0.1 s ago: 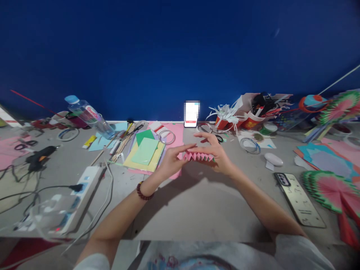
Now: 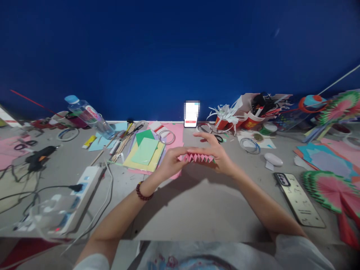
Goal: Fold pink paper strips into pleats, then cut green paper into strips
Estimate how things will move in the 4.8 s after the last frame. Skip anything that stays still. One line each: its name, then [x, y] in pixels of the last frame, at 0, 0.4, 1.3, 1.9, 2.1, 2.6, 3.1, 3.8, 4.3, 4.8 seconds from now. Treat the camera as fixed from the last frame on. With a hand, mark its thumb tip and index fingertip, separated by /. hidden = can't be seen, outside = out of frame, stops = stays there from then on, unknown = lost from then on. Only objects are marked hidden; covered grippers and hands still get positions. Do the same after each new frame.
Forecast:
pleated pink paper with green edges: [197, 157] [200, 164] [202, 180] [195, 158] [194, 157] [196, 156] [196, 159] [198, 159] [193, 159] [189, 153]
left hand: [192, 158]/[199, 153] [195, 164]/[201, 161] [201, 180]/[206, 175] [199, 156]/[198, 150] [197, 153]/[195, 149] [190, 155]/[187, 144] [199, 166]/[201, 152] [200, 173]/[203, 155] [162, 133]/[165, 130] [135, 127]/[139, 126]
right hand: [196, 159]/[186, 151] [196, 168]/[185, 156] [187, 188]/[175, 161] [196, 147]/[196, 146] [197, 145]/[196, 137] [198, 146]/[198, 138] [202, 147]/[197, 145] [203, 149]/[198, 145] [187, 159]/[193, 143] [195, 157]/[189, 141]

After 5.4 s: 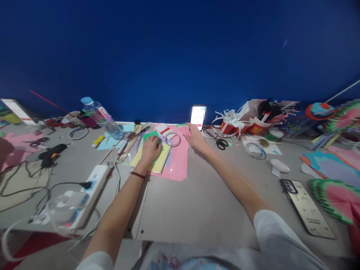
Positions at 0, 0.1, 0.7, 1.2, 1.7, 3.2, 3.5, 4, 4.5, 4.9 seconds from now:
flat pink paper sheet: [178, 156] [178, 156] [178, 156] [178, 156] [179, 162] [190, 150] [191, 160] [215, 172] [221, 183] [221, 183]
left hand: [160, 143]/[161, 141] [160, 143]/[161, 141] [159, 144]/[161, 141] [161, 142]/[165, 139] [178, 152]/[182, 148] [198, 164]/[199, 161] [211, 182]/[211, 172] [199, 177]/[201, 165] [191, 171]/[193, 153] [190, 170]/[190, 152]
right hand: [189, 136]/[185, 124] [187, 135]/[183, 124] [187, 138]/[185, 134] [186, 150]/[188, 149] [184, 152]/[185, 147] unknown

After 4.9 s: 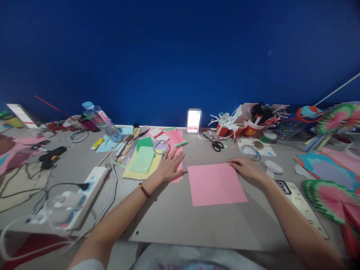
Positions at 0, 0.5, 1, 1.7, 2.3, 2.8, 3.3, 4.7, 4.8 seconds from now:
flat pink paper sheet: [217, 184] [215, 184] [215, 184] [215, 184] [210, 176] [204, 175] stops
dark green paper sheet: [144, 143] [144, 143] [144, 143] [144, 143] [144, 143] [144, 143] [145, 142] [155, 119] [160, 131]
left hand: [186, 171]/[186, 154] [182, 168]/[182, 152] [182, 162]/[184, 152] [179, 179]/[183, 164] [194, 188]/[196, 170] [187, 174]/[188, 160] [143, 142]/[141, 137] [149, 131]/[148, 130] [157, 137]/[157, 136]
right hand: [230, 163]/[226, 166] [232, 164]/[226, 166] [230, 163]/[225, 165] [230, 162]/[225, 163] [227, 158]/[223, 155] [215, 169]/[212, 161] [215, 169]/[213, 159] [211, 166]/[208, 155] [207, 164]/[204, 150]

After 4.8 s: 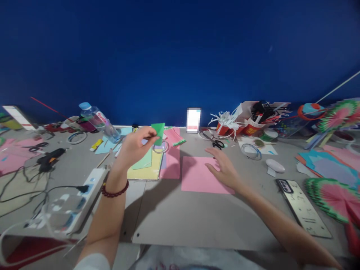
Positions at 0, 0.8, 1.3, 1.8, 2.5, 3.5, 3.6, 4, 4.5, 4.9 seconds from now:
dark green paper sheet: [157, 133] [189, 153] [188, 150] [189, 153] [177, 142] stops
black-handled scissors: [215, 143] [215, 143] [215, 143] [214, 142] [203, 156] [199, 166] stops
left hand: [156, 138]/[156, 137] [178, 141]/[176, 133] [188, 151]/[185, 152] [188, 153]/[184, 156] [176, 143]/[173, 148] stops
right hand: [207, 164]/[204, 150] [198, 154]/[199, 156] [207, 148]/[206, 150] [217, 147]/[217, 145] [201, 162]/[203, 163] [197, 171]/[201, 171] stops

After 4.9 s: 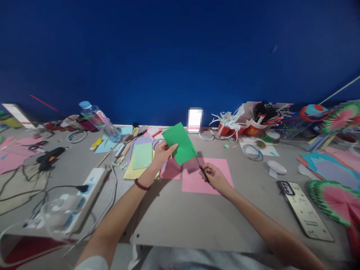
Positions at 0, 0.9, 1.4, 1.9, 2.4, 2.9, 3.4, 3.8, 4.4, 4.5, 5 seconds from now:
left hand: [179, 145]/[174, 147] [179, 145]/[175, 147] [178, 145]/[175, 147] [178, 145]/[175, 147] [178, 145]/[175, 147] [178, 145]/[175, 147] [179, 146]/[176, 148] [179, 146]/[176, 148] [181, 147]/[177, 149] [181, 148]/[180, 149] [184, 150]/[182, 148]

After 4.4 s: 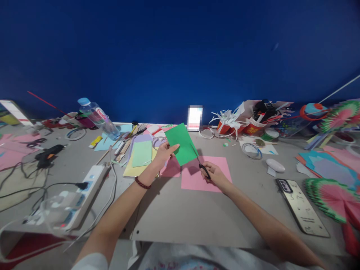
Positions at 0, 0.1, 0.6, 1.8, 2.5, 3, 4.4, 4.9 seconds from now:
dark green paper sheet: [182, 144] [182, 145] [180, 146] [183, 149] stops
left hand: [180, 145]/[177, 147] [181, 145]/[179, 147] [183, 148]/[181, 146] [188, 150]/[185, 148] stops

